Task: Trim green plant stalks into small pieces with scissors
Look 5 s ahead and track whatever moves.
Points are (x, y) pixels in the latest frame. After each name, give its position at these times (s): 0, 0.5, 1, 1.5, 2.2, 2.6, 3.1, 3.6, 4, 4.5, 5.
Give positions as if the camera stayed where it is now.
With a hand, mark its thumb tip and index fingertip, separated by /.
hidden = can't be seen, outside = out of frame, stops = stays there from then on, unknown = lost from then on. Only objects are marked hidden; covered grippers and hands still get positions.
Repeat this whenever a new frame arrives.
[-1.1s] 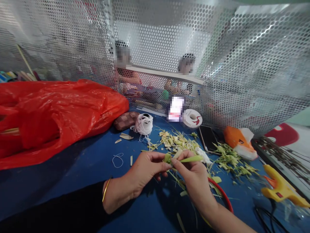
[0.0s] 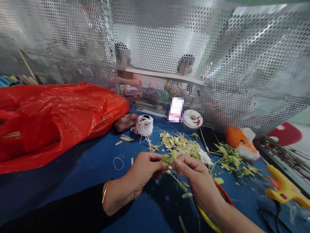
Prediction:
folded green leaf strip piece: (170, 159) (168, 160) (168, 160) (168, 161) (167, 157) (168, 159) (171, 160) (170, 159) (171, 162) (178, 174) (179, 175)
left hand: (170, 166)/(171, 164) (169, 165)/(170, 163) (169, 165)/(170, 163) (170, 167)/(169, 163) (172, 164)/(168, 165) (172, 164)/(169, 164) (174, 167)/(176, 166) (176, 165)/(175, 165) (177, 170)/(178, 170) (183, 182)/(181, 183) (183, 181)/(180, 185)
right hand: (174, 159)/(177, 173) (174, 161)/(179, 174) (172, 163)/(179, 174) (171, 162)/(175, 174) (175, 157)/(177, 160) (171, 163)/(175, 165) (172, 162)/(177, 170) (172, 162)/(176, 164) (172, 162)/(177, 163) (178, 154)/(173, 165) (178, 153)/(176, 157)

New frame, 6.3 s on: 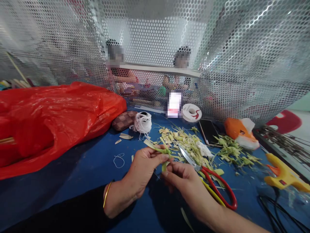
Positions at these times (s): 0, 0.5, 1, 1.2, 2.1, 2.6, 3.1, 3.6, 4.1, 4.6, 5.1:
folded green leaf strip piece: (166, 154) (166, 154) (177, 167) (178, 166) (167, 155) (169, 154) (178, 173) (177, 181) (168, 157) (164, 156) (168, 160)
left hand: (171, 155)/(167, 150) (174, 158)/(172, 155) (179, 165)/(179, 172) (181, 166)/(180, 172) (176, 156)/(171, 160) (174, 153)/(170, 161) (182, 178)/(182, 182) (184, 183)/(172, 199) (173, 154)/(176, 162) (172, 156)/(171, 168) (173, 153)/(175, 162)
right hand: (161, 172)/(167, 182) (174, 169)/(175, 175) (181, 148)/(185, 156) (181, 146)/(185, 156) (172, 156)/(178, 168) (180, 159)/(190, 171) (176, 156)/(176, 162) (172, 161)/(180, 167) (189, 140)/(184, 146) (171, 162)/(177, 177) (178, 148)/(179, 160)

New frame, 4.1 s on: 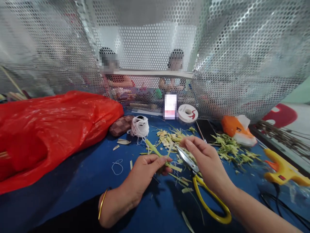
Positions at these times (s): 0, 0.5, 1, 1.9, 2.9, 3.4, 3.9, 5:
folded green leaf strip piece: (165, 161) (161, 160) (166, 164) (172, 177) (169, 171) (165, 156) stops
left hand: (170, 158)/(174, 165) (169, 160)/(169, 172) (170, 157)/(173, 165) (179, 178)/(178, 186) (177, 169)/(178, 177) (171, 161)/(173, 154) (169, 161)/(169, 153) (166, 158)/(165, 153)
right hand: (184, 142)/(181, 148) (169, 166)/(176, 180) (175, 151)/(177, 163) (171, 159)/(170, 162) (178, 157)/(175, 160) (161, 170)/(160, 181) (163, 176)/(171, 188) (175, 158)/(169, 152)

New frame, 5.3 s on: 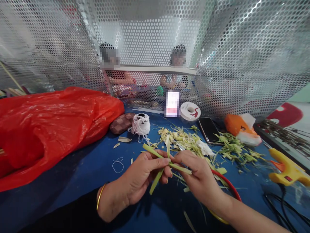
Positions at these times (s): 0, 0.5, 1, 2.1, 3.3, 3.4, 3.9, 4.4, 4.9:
folded green leaf strip piece: (167, 163) (161, 156) (165, 162) (169, 165) (177, 189) (177, 190) (167, 161) (166, 157) (169, 156)
left hand: (171, 159)/(171, 160) (167, 152)/(167, 155) (175, 165)/(170, 163) (175, 161)/(173, 168) (181, 198)/(182, 208) (182, 199)/(182, 211) (171, 152)/(176, 165) (171, 155)/(174, 161) (173, 158)/(174, 151)
right hand: (176, 162)/(173, 172) (172, 162)/(170, 161) (175, 163)/(176, 172) (175, 158)/(177, 167) (173, 170)/(179, 179) (173, 171)/(178, 181) (179, 157)/(185, 167) (175, 161)/(179, 176) (165, 167)/(165, 177)

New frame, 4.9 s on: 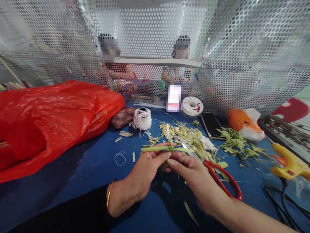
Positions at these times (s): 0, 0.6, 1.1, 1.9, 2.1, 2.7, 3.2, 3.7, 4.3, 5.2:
folded green leaf strip piece: (170, 150) (171, 153) (171, 155) (170, 157) (172, 162) (175, 174) (179, 178) (169, 154) (166, 149) (169, 157)
left hand: (175, 151)/(175, 145) (176, 155)/(176, 150) (176, 158)/(177, 152) (173, 152)/(171, 168) (179, 161)/(175, 172) (183, 176)/(172, 187) (182, 183)/(172, 197) (173, 148)/(177, 159) (170, 148)/(169, 146) (177, 160)/(169, 158)
right hand: (166, 160)/(166, 170) (165, 165)/(167, 176) (166, 171)/(173, 182) (180, 146)/(181, 155) (176, 152)/(178, 162) (171, 165)/(173, 169) (175, 161)/(179, 169) (179, 151)/(181, 162) (181, 143)/(177, 151) (176, 157)/(174, 160)

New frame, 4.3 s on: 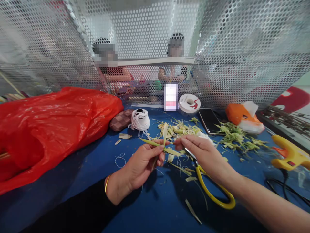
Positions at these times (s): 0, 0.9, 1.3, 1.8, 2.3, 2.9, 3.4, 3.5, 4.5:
folded green leaf strip piece: (163, 148) (167, 157) (168, 158) (169, 157) (167, 158) stops
left hand: (167, 147)/(167, 146) (174, 159)/(167, 157) (173, 157)/(167, 156) (175, 156)/(167, 154) (176, 159)/(169, 167) (177, 157)/(171, 170) (177, 152)/(169, 166) (176, 151)/(169, 166) (174, 151)/(166, 167)
right hand: (178, 142)/(175, 150) (174, 156)/(172, 159) (174, 157)/(176, 158) (171, 156)/(170, 160) (175, 158)/(172, 160) (168, 167)/(175, 169) (169, 160)/(180, 170) (170, 159)/(179, 170) (170, 159)/(175, 170)

